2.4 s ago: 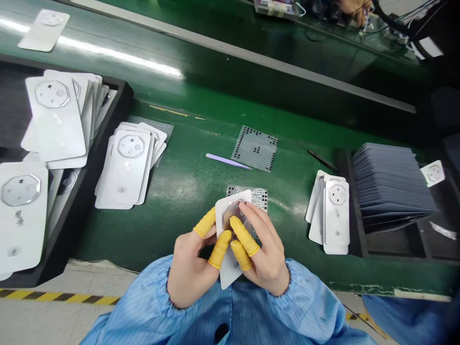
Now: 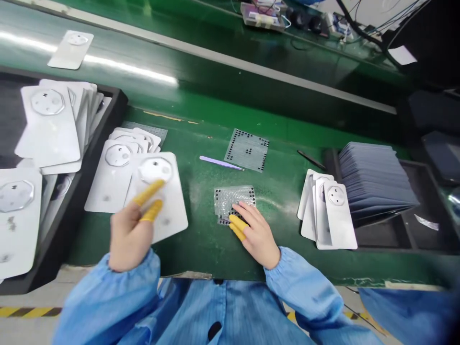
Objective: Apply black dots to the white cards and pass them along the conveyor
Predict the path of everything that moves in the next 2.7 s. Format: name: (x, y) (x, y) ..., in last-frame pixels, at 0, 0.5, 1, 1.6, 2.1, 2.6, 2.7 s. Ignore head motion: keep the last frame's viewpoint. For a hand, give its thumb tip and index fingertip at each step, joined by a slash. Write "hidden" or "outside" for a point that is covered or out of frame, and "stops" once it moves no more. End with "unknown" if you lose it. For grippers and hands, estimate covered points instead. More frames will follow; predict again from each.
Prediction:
white card with octagonal ring: (160, 195) (216, 227) (220, 231) (173, 221) (208, 227) stops
clear sheet of black dots: (234, 204) (232, 205) (241, 207) (215, 211) (243, 204) stops
left hand: (158, 209)/(159, 185) (222, 228)/(223, 223) (213, 236)/(222, 230) (175, 227)/(158, 201) (208, 248)/(197, 218) (215, 250)/(200, 215) (213, 250)/(204, 219)
right hand: (233, 229)/(227, 219) (236, 232)/(231, 215) (224, 230)/(218, 229) (233, 216)/(227, 213) (225, 232)/(212, 226) (220, 239)/(215, 222) (221, 241)/(214, 221)

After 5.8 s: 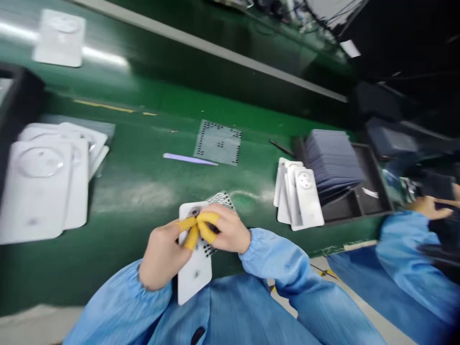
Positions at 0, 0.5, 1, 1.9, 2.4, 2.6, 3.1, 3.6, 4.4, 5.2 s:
white card with octagonal ring: (195, 250) (163, 242) (194, 243) (199, 235) (212, 241) (235, 245) (310, 203) stops
clear sheet of black dots: (216, 216) (213, 221) (225, 198) (225, 198) (225, 198) (225, 198) (198, 219) (186, 199) stops
clear sheet of black dots: (218, 143) (218, 143) (218, 143) (218, 143) (218, 143) (218, 143) (218, 143) (219, 140) (182, 207) (178, 207)
left hand: (190, 231)/(198, 227) (150, 229)/(115, 198) (179, 248)/(185, 231) (184, 228)/(183, 209) (208, 224)/(197, 209) (236, 232)/(226, 210) (191, 228)/(196, 205) (189, 216)/(193, 194) (194, 231)/(195, 234) (176, 235)/(183, 225)
right hand: (198, 228)/(195, 225) (207, 213)/(200, 213) (190, 249)/(185, 235) (210, 219)/(223, 182) (211, 229)/(217, 203) (229, 234)/(238, 208) (314, 191)/(323, 177) (226, 144)/(225, 145) (193, 220)/(183, 216) (190, 209)/(181, 209)

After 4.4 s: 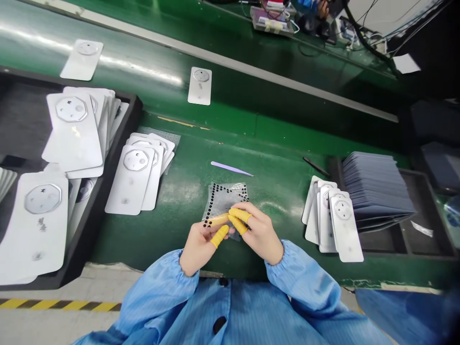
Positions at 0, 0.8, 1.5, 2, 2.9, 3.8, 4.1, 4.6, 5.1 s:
white card with octagonal ring: (200, 86) (200, 86) (213, 74) (213, 162) (248, 202) (248, 204) (235, 219) (220, 218) (215, 225)
clear sheet of black dots: (224, 208) (218, 207) (225, 205) (221, 205) (212, 204) (212, 204) (212, 204) (212, 204) (219, 205)
left hand: (236, 230)/(234, 233) (219, 231)/(222, 223) (218, 83)/(209, 80) (224, 160)/(223, 153) (246, 236)/(241, 205) (250, 238)/(250, 207) (244, 213)/(239, 203) (230, 209)/(226, 211) unknown
right hand: (234, 221)/(228, 216) (230, 211)/(223, 209) (246, 206)/(239, 199) unknown

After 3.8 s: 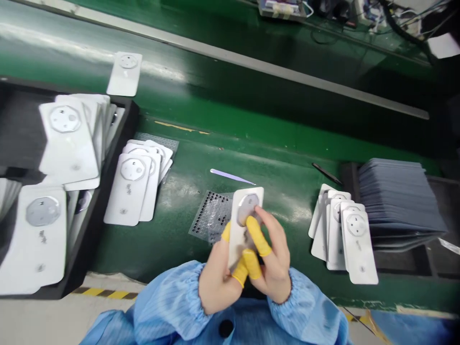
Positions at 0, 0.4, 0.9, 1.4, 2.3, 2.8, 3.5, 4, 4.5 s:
white card with octagonal ring: (244, 228) (232, 246) (215, 246) (211, 252) (205, 261) (216, 212) (222, 236) (229, 243) (231, 245)
clear sheet of black dots: (213, 218) (213, 218) (213, 218) (217, 217) (223, 208) (224, 207) stops
left hand: (248, 260)/(248, 225) (241, 236)/(237, 221) (225, 232)/(222, 231) unknown
right hand: (249, 250)/(251, 221) (255, 247)/(252, 229) (244, 237)/(240, 221) (231, 231)/(220, 224) (230, 247)/(215, 240) unknown

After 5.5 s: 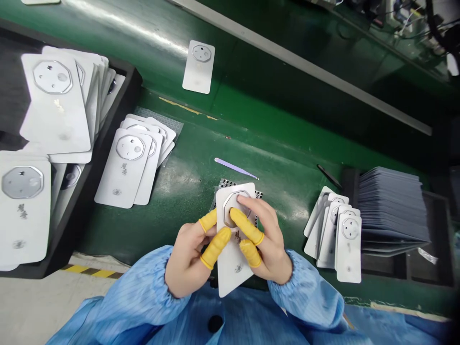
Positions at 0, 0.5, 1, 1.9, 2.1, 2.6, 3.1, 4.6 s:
white card with octagonal ring: (235, 239) (244, 207) (250, 238) (361, 251) stops
white card with octagonal ring: (198, 67) (198, 67) (198, 67) (198, 67) (198, 67) (198, 67) (198, 67) (227, 102)
clear sheet of black dots: (229, 192) (229, 192) (229, 192) (234, 207) (231, 205) (219, 209) (228, 209) hidden
left hand: (230, 237)/(244, 228) (227, 220)/(230, 213) (246, 249)/(245, 241) (207, 228)/(205, 211) (208, 226)/(203, 208) (224, 236)/(226, 224) (225, 231)/(224, 220) (240, 108)/(236, 107)
right hand: (243, 245)/(234, 217) (216, 221)/(220, 187) unknown

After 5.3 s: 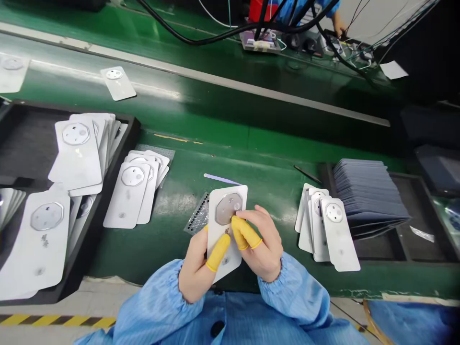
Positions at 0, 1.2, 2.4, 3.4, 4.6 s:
white card with octagonal ring: (226, 231) (220, 225) (180, 233) (191, 236) (210, 230)
clear sheet of black dots: (202, 214) (202, 214) (215, 216) (221, 213) (214, 199)
left hand: (229, 242)/(232, 225) (220, 243)/(218, 210) (179, 219)/(186, 216) (193, 232)/(194, 218) (212, 248)/(219, 229)
right hand: (239, 231)/(233, 222) (226, 253)/(223, 226) (230, 229)/(222, 219) (216, 221)/(210, 217) (219, 249)/(209, 226)

